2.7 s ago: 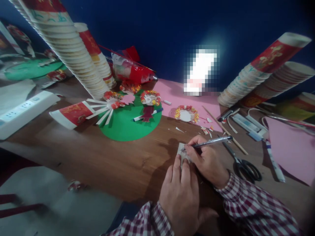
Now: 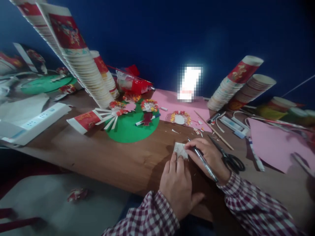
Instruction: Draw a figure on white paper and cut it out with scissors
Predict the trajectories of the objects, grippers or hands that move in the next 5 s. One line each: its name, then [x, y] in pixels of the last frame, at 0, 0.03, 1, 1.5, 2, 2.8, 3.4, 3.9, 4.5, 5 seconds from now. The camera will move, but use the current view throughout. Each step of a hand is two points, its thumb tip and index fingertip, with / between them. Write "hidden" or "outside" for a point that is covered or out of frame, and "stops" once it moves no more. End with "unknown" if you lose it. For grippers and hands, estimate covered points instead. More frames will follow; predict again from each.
clear pen with black grip: [204, 162] [203, 163] [200, 165] [200, 165] [200, 166] [202, 165] [203, 144] [198, 149] stops
small white paper with drawn figure: [180, 152] [180, 152] [185, 160] [182, 159] stops
left hand: [206, 196]/[188, 159] [207, 197]/[188, 159] [200, 186]/[192, 163] [180, 145]/[183, 147] [179, 147]/[183, 147] [180, 149]/[183, 147] [179, 148]/[182, 147] [178, 147]/[182, 147] stops
right hand: [189, 149]/[185, 147] [189, 151]/[186, 149] [189, 157]/[187, 153] [189, 157]/[187, 153] [187, 156]/[186, 152] [187, 155]/[186, 149] [183, 146]/[183, 149] [181, 148]/[180, 150] stops

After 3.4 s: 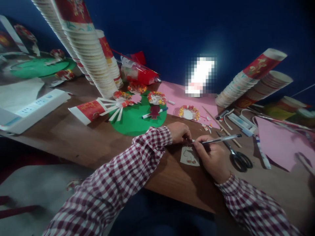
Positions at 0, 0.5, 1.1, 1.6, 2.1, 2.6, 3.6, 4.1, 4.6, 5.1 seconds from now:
clear pen with black grip: [218, 140] [211, 145] [210, 145] [212, 145] [210, 144] [210, 144] [211, 142] [208, 140] [210, 139] [226, 136]
right hand: [195, 142]/[194, 144] [193, 143]/[190, 146] [192, 144]/[190, 147] [193, 144]/[191, 147] [192, 144]/[190, 147] [192, 143]/[190, 147] [195, 142]/[191, 146] [191, 146]/[190, 145] [193, 143]/[192, 143] [205, 138]/[205, 140]

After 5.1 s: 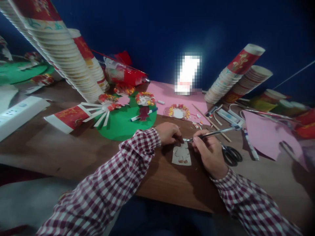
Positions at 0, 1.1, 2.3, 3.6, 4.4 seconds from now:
clear pen with black grip: [214, 133] [198, 137] [198, 138] [195, 138] [195, 139]
right hand: [194, 137]/[194, 138] [182, 143]/[181, 144] [181, 144]/[180, 144] stops

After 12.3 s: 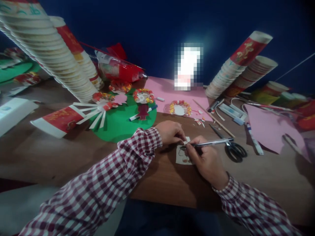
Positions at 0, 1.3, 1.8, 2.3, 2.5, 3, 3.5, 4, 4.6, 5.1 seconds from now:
clear pen with black grip: [208, 144] [209, 143] [209, 143] [208, 143] [208, 143] [207, 143] [206, 143] [214, 144] [212, 173] [199, 175]
right hand: [188, 145]/[189, 149] [188, 144]/[189, 147] [188, 144]/[189, 148] [187, 145]/[188, 148] [188, 144]/[189, 147] [188, 145]/[188, 149] [187, 146]/[188, 150] [190, 145]/[189, 148] [192, 155]/[184, 150] [186, 159]/[179, 154]

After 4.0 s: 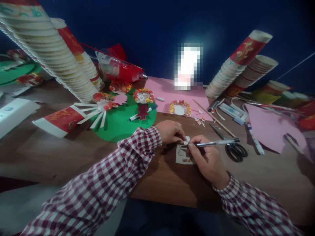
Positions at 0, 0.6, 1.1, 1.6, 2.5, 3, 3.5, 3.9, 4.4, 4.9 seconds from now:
clear pen with black grip: [213, 144] [212, 172] [198, 175] [228, 159] [201, 137] stops
left hand: [183, 142]/[186, 140] [183, 142]/[186, 140] [180, 140]/[186, 141] [180, 144]/[186, 140] [178, 141]/[181, 142] stops
right hand: [190, 145]/[189, 148] [192, 154]/[184, 149] [185, 158]/[178, 154] [197, 149]/[190, 143] [182, 143]/[182, 144] stops

